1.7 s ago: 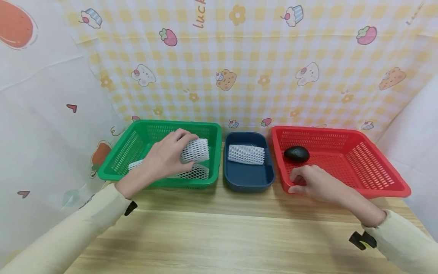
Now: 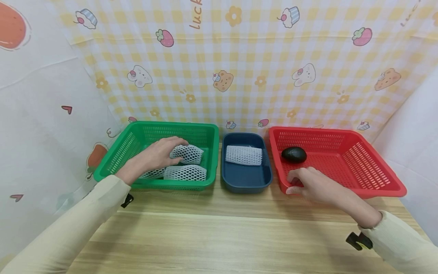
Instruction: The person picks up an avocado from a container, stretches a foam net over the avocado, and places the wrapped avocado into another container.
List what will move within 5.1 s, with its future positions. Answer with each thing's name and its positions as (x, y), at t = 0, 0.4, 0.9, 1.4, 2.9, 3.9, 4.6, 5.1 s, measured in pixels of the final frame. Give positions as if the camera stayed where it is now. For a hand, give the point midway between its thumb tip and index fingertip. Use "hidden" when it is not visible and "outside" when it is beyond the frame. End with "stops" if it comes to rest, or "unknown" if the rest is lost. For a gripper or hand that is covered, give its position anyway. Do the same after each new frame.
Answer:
avocado wrapped in white foam net: (185, 154) (189, 146) stops
left hand: (182, 153) (186, 156) (208, 164) (235, 184) (238, 187) stops
right hand: (285, 192) (285, 192) (285, 191) (285, 192) (289, 184) (297, 157) (294, 153) (292, 154)

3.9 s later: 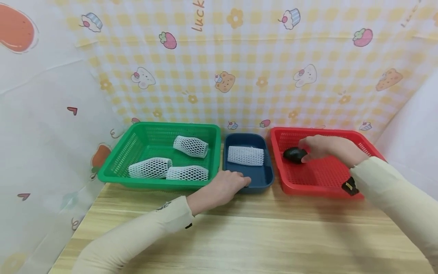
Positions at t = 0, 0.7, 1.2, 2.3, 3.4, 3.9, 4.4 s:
dark green avocado: (296, 155) (296, 155) (295, 155) (296, 152) (287, 153) (279, 167) (267, 188)
right hand: (298, 157) (296, 153) (294, 155) (294, 153) (285, 159) (276, 173) (266, 192)

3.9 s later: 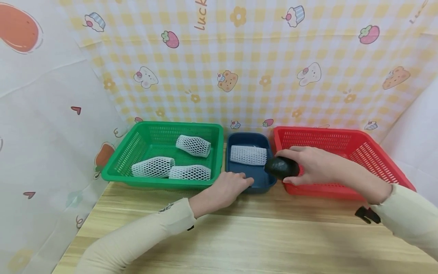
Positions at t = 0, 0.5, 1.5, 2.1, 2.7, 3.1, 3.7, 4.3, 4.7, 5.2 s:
dark green avocado: (282, 167) (271, 188) (263, 214) stops
left hand: (244, 188) (245, 188) (244, 188) (249, 186) (262, 173) (265, 165) (265, 159) (260, 155) (254, 153) (253, 149)
right hand: (279, 173) (268, 192) (263, 216) stops

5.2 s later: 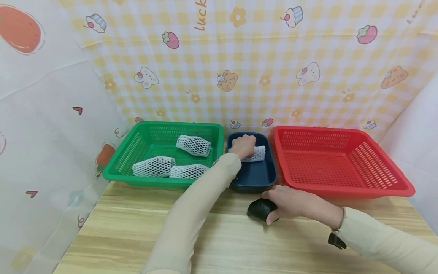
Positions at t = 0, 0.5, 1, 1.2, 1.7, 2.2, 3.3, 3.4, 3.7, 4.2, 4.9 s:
white foam net sleeve: (248, 154) (250, 150) (259, 147) (260, 145) (248, 159) (237, 179) (224, 187) (224, 187) (224, 183) (226, 174) (236, 172)
left hand: (252, 148) (253, 146) (264, 140) (266, 137) (252, 152) (242, 171) (230, 180) (230, 179) (229, 174) (230, 164) (238, 160)
right hand: (262, 214) (262, 214) (262, 214) (261, 214) (262, 213) (260, 213) (263, 210) (264, 209) (264, 198) (260, 185) (255, 183)

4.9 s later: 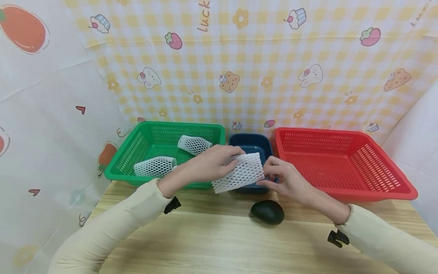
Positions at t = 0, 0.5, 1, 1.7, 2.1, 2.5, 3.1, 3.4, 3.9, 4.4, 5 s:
white foam net sleeve: (237, 173) (246, 175) (251, 162) (244, 169) (241, 170) (240, 178) (248, 169) (245, 168) (244, 170) stops
left hand: (240, 161) (237, 163) (223, 159) (215, 161) (216, 156) (217, 154) (220, 158) (219, 157) (218, 161) stops
right hand: (257, 184) (264, 178) (270, 166) (263, 178) (263, 189) (261, 207) (269, 181) (268, 184) (262, 211) (264, 215) (263, 215)

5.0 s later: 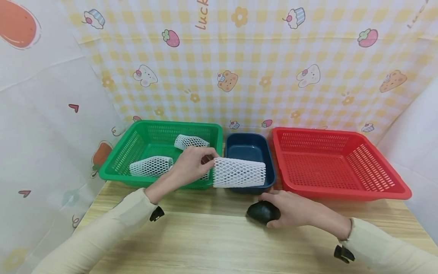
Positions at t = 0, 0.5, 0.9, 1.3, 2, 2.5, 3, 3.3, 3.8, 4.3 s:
dark green avocado: (264, 212) (265, 206) (267, 198) (270, 191) (280, 169) (281, 168) (277, 166) (272, 166) (266, 167) (267, 168)
left hand: (214, 162) (213, 162) (213, 161) (211, 161) (211, 159) (210, 159) (212, 158) (215, 158) (218, 158) (222, 152)
right hand: (261, 215) (263, 210) (265, 204) (268, 196) (279, 175) (280, 172) (275, 171) (269, 167) (263, 170) (263, 170)

